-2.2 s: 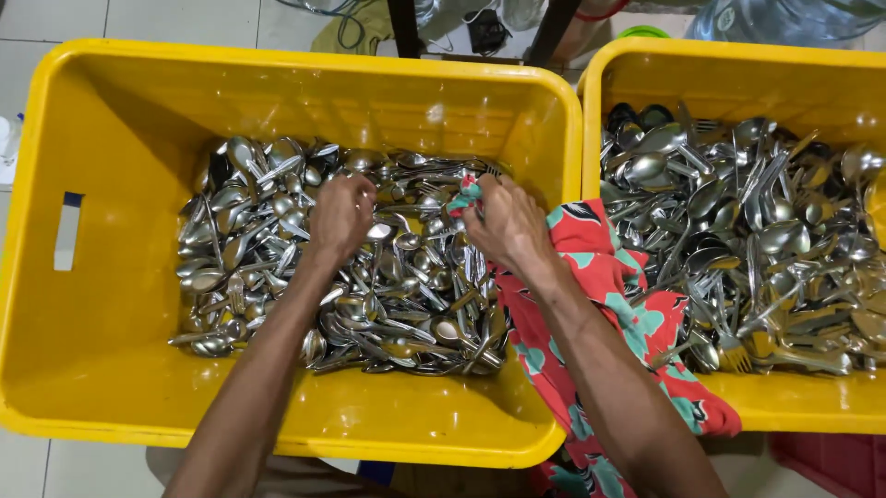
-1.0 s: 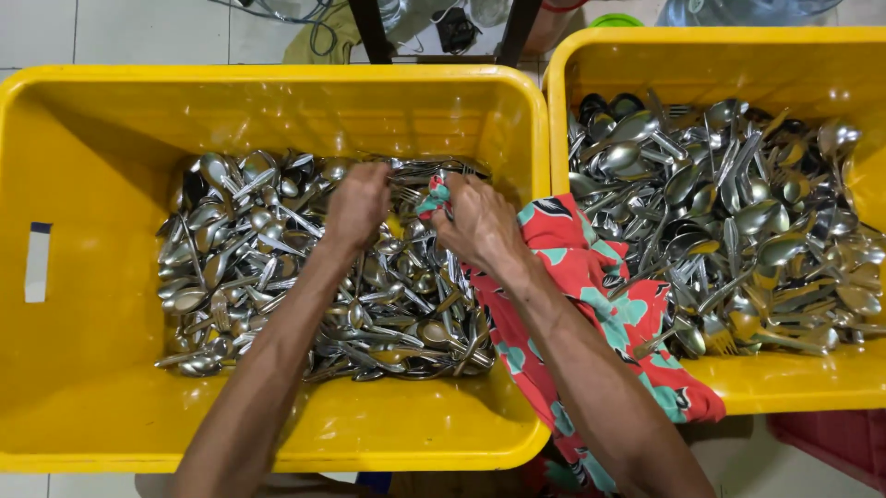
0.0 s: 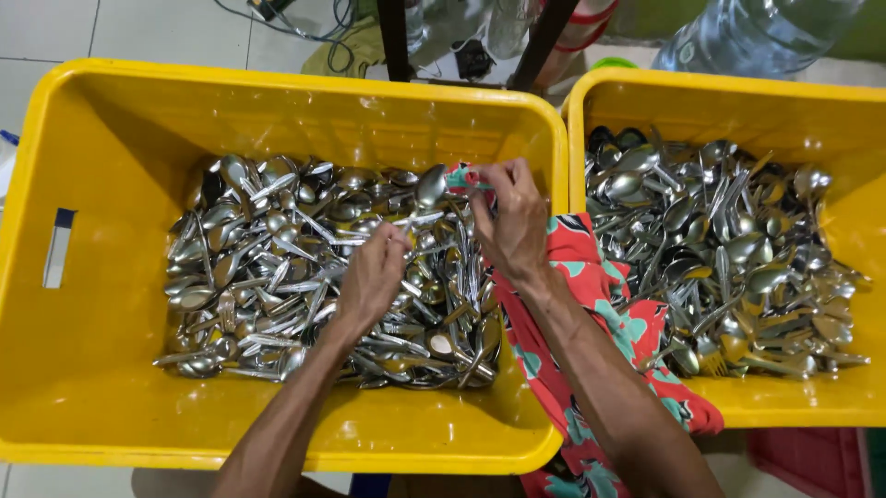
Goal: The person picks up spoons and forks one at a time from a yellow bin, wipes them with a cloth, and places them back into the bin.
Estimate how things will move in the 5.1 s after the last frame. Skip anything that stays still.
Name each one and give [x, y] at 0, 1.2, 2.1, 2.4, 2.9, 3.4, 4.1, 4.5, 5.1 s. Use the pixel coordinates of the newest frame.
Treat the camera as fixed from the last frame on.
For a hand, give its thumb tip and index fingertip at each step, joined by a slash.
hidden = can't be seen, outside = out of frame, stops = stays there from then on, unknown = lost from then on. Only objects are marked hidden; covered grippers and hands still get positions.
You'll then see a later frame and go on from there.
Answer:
red floral cloth: [581, 284] [574, 280] [576, 279] [567, 278] [574, 279] [530, 318] [524, 310] [520, 308] [522, 319]
steel spoon: [413, 216] [437, 231] [414, 233] [422, 232] [410, 217] [418, 209] [429, 216] [402, 197] [442, 213]
left hand: [395, 237]/[406, 254] [423, 243]/[430, 263] [405, 240]/[414, 255] [411, 246]/[415, 263] [398, 242]/[405, 261] [406, 232]/[419, 241] [417, 236]/[429, 248] [401, 227]/[414, 238] [437, 249]/[441, 247]
right hand: [473, 191]/[476, 169] [466, 199]/[464, 183] [469, 177]/[462, 157] [457, 194]/[443, 175] [490, 172]/[489, 181] [457, 211]/[454, 205] [477, 183]/[475, 192] [468, 200]/[459, 201] [451, 220]/[444, 228]

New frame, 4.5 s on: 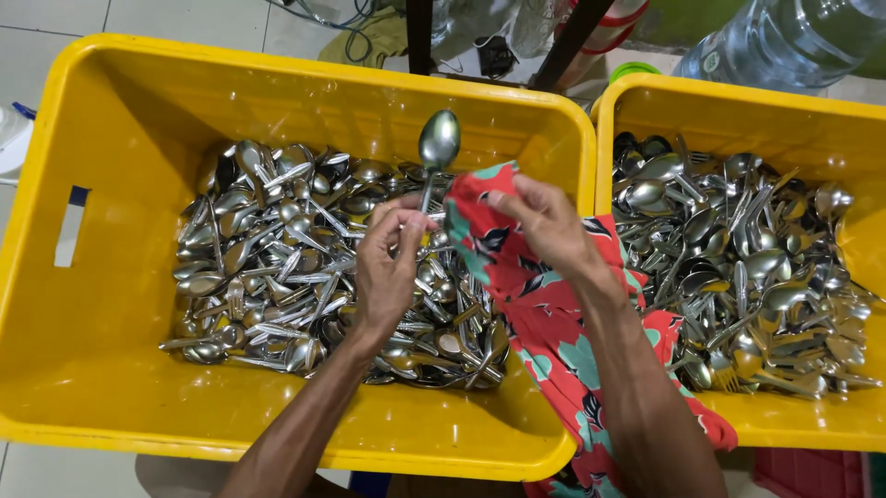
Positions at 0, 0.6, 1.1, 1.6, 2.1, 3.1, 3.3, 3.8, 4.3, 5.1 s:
red floral cloth: [540, 311] [542, 323] [547, 321] [548, 325] [560, 317] [549, 296] [558, 333] [545, 333] stops
steel spoon: [426, 191] [465, 209] [473, 216] [493, 221] [550, 195] [528, 316] [489, 259] [500, 237] [505, 239] [519, 232]
left hand: [424, 222]/[435, 233] [459, 246]/[462, 244] [470, 237]/[475, 236] [485, 251]/[485, 259] [498, 261]/[497, 265] [447, 232]/[458, 247] [445, 228]/[474, 237] [493, 259]/[486, 287] stops
right hand: [493, 198]/[483, 198] [473, 217]/[466, 225] [486, 209]/[480, 231] [500, 187]/[501, 204] [631, 133]/[617, 139] [571, 314]/[561, 308] [523, 214]/[512, 227] [531, 174]/[530, 195] [531, 173]/[532, 199] [552, 165]/[550, 190]

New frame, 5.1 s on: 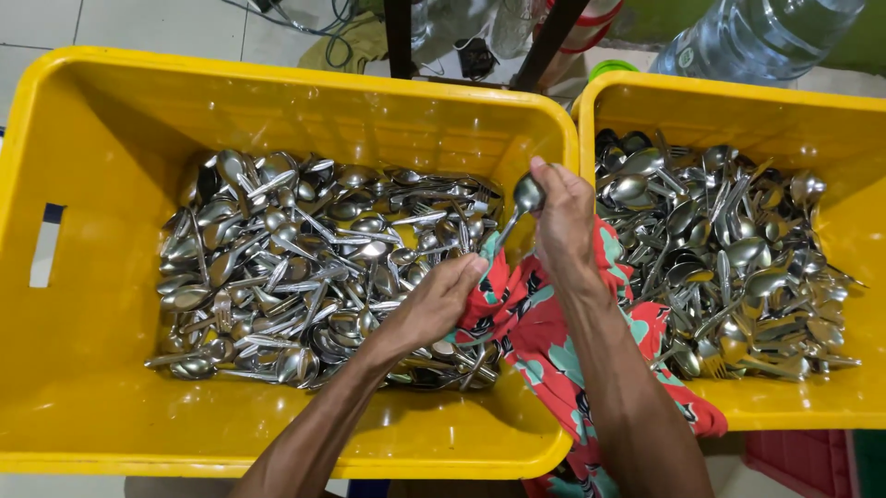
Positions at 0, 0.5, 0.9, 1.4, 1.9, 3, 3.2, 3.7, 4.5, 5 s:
red floral cloth: [540, 329] [534, 330] [544, 323] [537, 328] [538, 326] [586, 282] [590, 289] [579, 296] [582, 304] [581, 302]
steel spoon: [505, 232] [494, 238] [519, 231] [478, 234] [399, 201] [445, 232] [452, 226] [434, 224] [399, 241] [393, 266]
left hand: [482, 262]/[469, 289] [479, 260]/[470, 287] [474, 274]/[460, 300] [473, 254]/[479, 273] [399, 215]/[422, 228] [438, 247]/[447, 265] [447, 247]/[463, 267] [431, 205]/[416, 179] [359, 179]/[383, 190] [372, 181]/[414, 190]
right hand: [535, 164]/[534, 189] [515, 179]/[517, 210] [567, 158]/[559, 176] [510, 174]/[496, 203] [473, 218]/[463, 213] [497, 174]/[506, 179] [523, 160]/[515, 165] [437, 231]/[440, 242] [408, 269]/[413, 271] [444, 225]/[443, 206]

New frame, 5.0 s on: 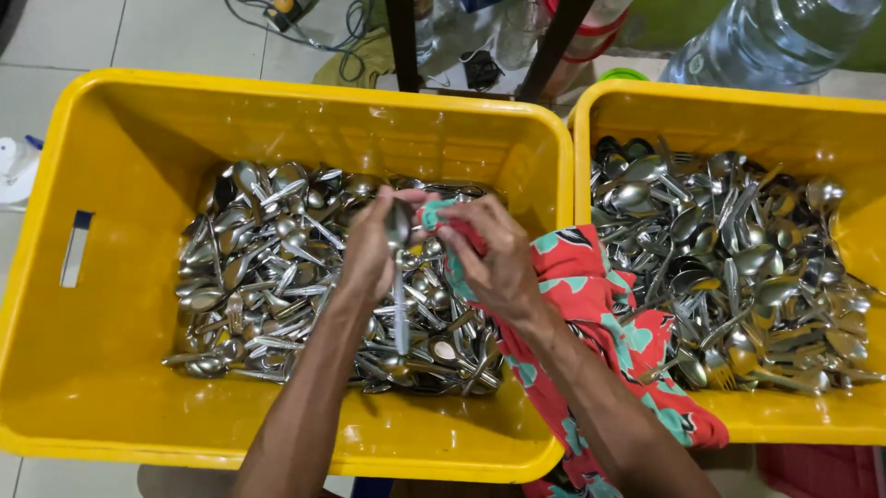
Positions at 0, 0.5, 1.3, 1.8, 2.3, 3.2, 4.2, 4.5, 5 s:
red floral cloth: [579, 302] [566, 294] [579, 306] [670, 278] [870, 325] [828, 319] [553, 301] [546, 323] [554, 333]
steel spoon: [399, 270] [426, 260] [778, 250] hidden hidden hidden hidden hidden hidden
left hand: [377, 189]/[418, 196] [412, 201]/[451, 198] [588, 131]/[564, 59] [567, 269]/[581, 266] outside [691, 492]/[684, 476] [411, 207]/[402, 209] [430, 222]/[424, 223] [365, 234]/[376, 221]
right hand: [444, 229]/[442, 210] [438, 224]/[438, 219] [458, 223]/[456, 197] [833, 55]/[815, 64] outside unknown

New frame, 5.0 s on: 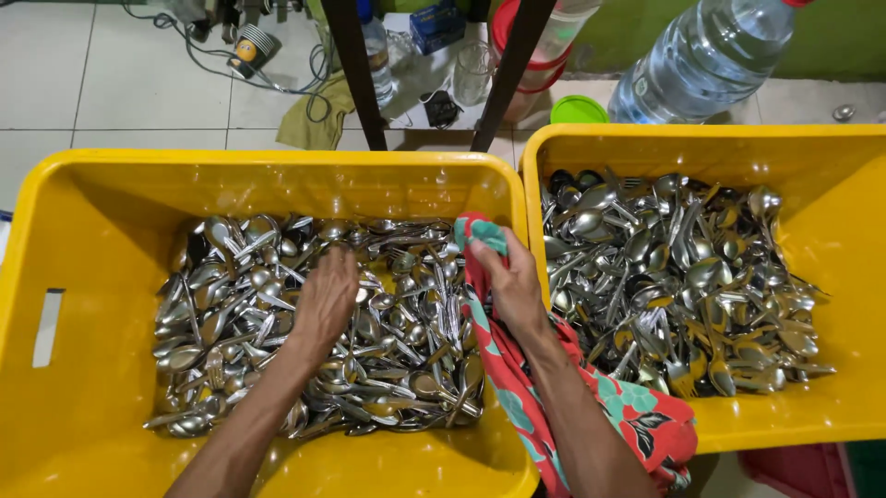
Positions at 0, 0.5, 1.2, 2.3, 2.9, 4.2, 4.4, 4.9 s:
red floral cloth: [519, 371] [524, 369] [541, 333] [535, 337] [538, 336] [498, 348] [499, 346] [526, 347]
steel spoon: hidden [339, 252] [385, 257] [373, 258] [392, 274] [359, 249] [363, 251] [392, 274]
left hand: [335, 276]/[345, 261] [332, 272]/[330, 278] [369, 271]/[384, 285] [363, 277]/[375, 290] [381, 287]/[387, 297] [376, 274]/[386, 280] [379, 271]/[385, 278] [393, 298]/[391, 281]
right hand: [481, 242]/[473, 235] [477, 183]/[461, 181] [406, 238]/[410, 225] [415, 227]/[413, 205] [408, 232]/[403, 226] [418, 271]/[420, 265] [431, 242]/[437, 236] [400, 276]/[396, 283]

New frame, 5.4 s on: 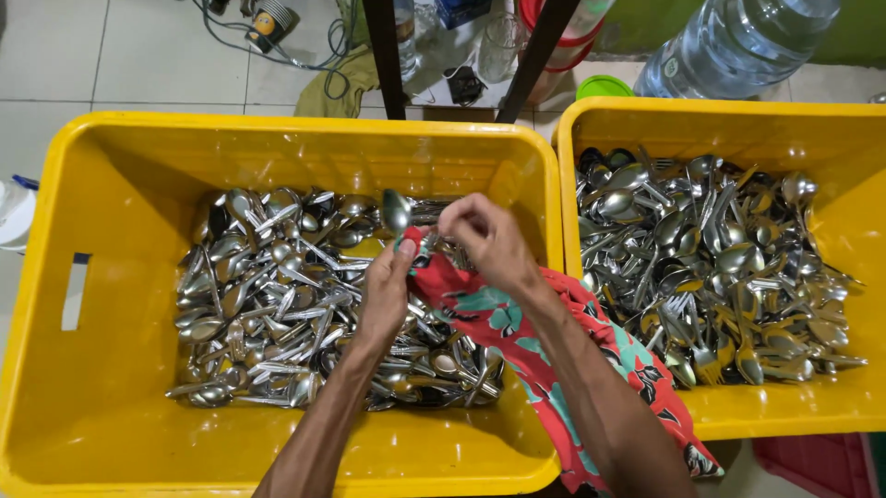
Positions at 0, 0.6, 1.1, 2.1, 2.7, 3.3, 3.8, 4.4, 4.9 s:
red floral cloth: [526, 332] [533, 352] [580, 349] [536, 374] [526, 366] [536, 363] [549, 359] [535, 396] [526, 362]
steel spoon: [401, 246] [473, 246] [451, 247] [480, 268] [410, 240] [409, 253] [406, 271] hidden hidden
left hand: [411, 247]/[436, 252] [469, 267]/[484, 273] [415, 267]/[439, 278] [460, 276]/[472, 303] [428, 254]/[438, 250] [392, 249]/[410, 249] [412, 266]/[421, 268] [601, 303]/[597, 236] [269, 193]/[272, 186]
right hand: [441, 236]/[436, 231] [491, 174]/[492, 199] [460, 283]/[454, 271] [487, 211]/[489, 228] [453, 228]/[434, 236] [453, 238]/[456, 222] [439, 252]/[442, 228] [445, 241]/[459, 248] [439, 249]/[461, 249]

